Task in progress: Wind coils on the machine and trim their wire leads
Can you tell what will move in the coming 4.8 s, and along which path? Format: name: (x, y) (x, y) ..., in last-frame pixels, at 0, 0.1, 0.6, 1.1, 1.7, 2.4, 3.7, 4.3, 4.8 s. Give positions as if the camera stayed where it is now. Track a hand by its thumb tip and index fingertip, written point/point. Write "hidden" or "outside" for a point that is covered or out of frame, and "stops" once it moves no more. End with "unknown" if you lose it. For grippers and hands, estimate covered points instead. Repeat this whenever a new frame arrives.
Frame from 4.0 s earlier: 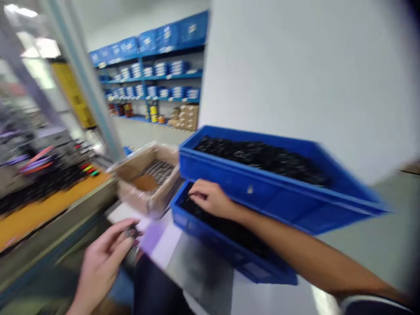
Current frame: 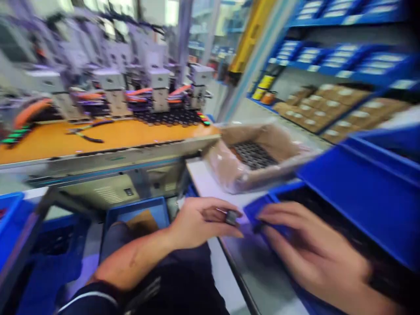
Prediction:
silver metal stator core: (231, 217) (239, 223) (250, 223) (256, 232) (259, 229) (263, 229) (164, 133) hidden hidden
black plastic insulator cap: (258, 227) (252, 227) (258, 227) (264, 235) (260, 224) (264, 223) hidden hidden hidden
left hand: (253, 245)/(242, 214) (257, 247)/(249, 217) (265, 247)/(258, 218) (278, 258)/(259, 224) (271, 248)/(262, 219) (267, 245)/(266, 219) (170, 134)/(166, 133) (252, 135)/(247, 130) unknown
right hand: (267, 229)/(261, 225) (265, 229)/(259, 224) (263, 237)/(260, 221) (268, 245)/(262, 233) (265, 236)/(265, 226) (269, 234)/(268, 226) (300, 206)/(293, 193) (312, 226)/(294, 228) (316, 226)/(294, 226)

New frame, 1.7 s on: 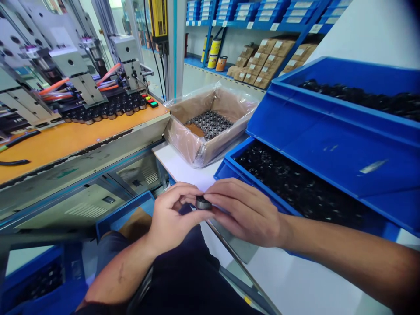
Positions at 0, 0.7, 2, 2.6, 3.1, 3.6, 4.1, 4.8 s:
silver metal stator core: (203, 204) (206, 203) (103, 134) hidden hidden hidden hidden hidden
silver metal stator core: hidden hidden hidden hidden hidden hidden (178, 172) (196, 205)
left hand: (216, 217)/(206, 193) (213, 216)/(207, 192) (111, 133)/(106, 134) (197, 111)/(193, 106) unknown
right hand: (210, 208)/(205, 201) (212, 206)/(207, 200) (243, 165)/(237, 154) (261, 176)/(249, 183) (263, 175)/(248, 182) (261, 165)/(249, 174) (243, 153)/(239, 154) (214, 202)/(210, 203)

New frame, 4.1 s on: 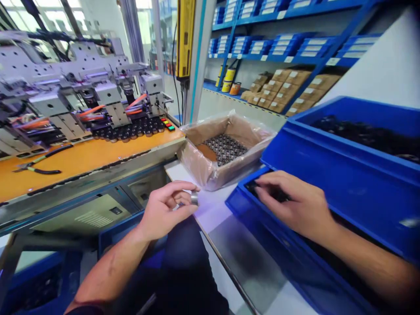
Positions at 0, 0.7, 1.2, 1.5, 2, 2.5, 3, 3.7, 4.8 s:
silver metal stator core: (194, 199) (210, 238) (213, 236) (212, 234) (212, 235) (212, 233) (212, 234) (214, 239) (197, 227)
black plastic insulator cap: hidden (223, 243) (220, 239) (218, 236) (218, 237) (218, 235) (219, 237) (220, 243) hidden
left hand: (198, 208)/(197, 191) (217, 254)/(213, 234) (223, 259)/(217, 226) (224, 257)/(216, 224) (224, 257)/(216, 224) (223, 256)/(215, 224) (224, 257)/(217, 224) (223, 261)/(218, 227) (202, 236)/(203, 224)
right hand: (260, 187)/(256, 188) (229, 238)/(226, 240) (226, 236)/(222, 236) (225, 243)/(217, 230) (224, 242)/(219, 232) (222, 242)/(219, 232) (224, 243)/(221, 236) (224, 248)/(222, 238) unknown

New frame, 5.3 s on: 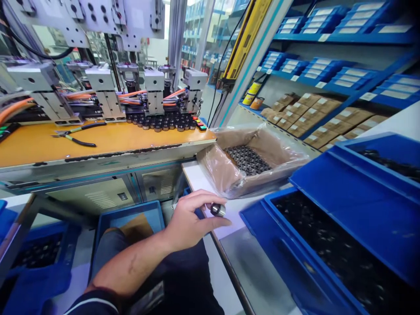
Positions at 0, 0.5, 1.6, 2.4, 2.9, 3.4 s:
silver metal stator core: (220, 210) (233, 221) (245, 238) (253, 243) (240, 247) (131, 271)
black plastic insulator cap: hidden hidden (256, 244) (256, 236) (240, 236) (135, 261)
left hand: (235, 225)/(224, 203) (245, 245)/(241, 213) (266, 268)/(253, 231) (254, 254)/(259, 238) (226, 240)/(235, 220) (136, 275)/(135, 265)

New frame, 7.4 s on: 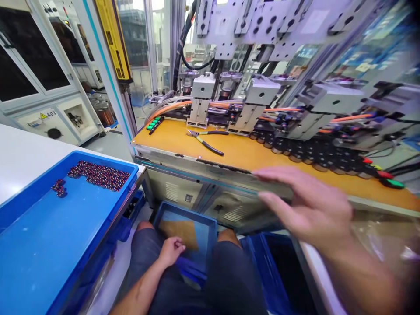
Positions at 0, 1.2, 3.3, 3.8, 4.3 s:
black and yellow handled pliers: (202, 138) (208, 114) hidden hidden (203, 54)
left hand: (185, 244)/(183, 243) (217, 83)/(208, 104) (187, 135)/(188, 132) (187, 136)/(188, 131) (186, 135)/(186, 127)
right hand: (248, 193)/(249, 179) (219, 109)/(210, 95) unknown

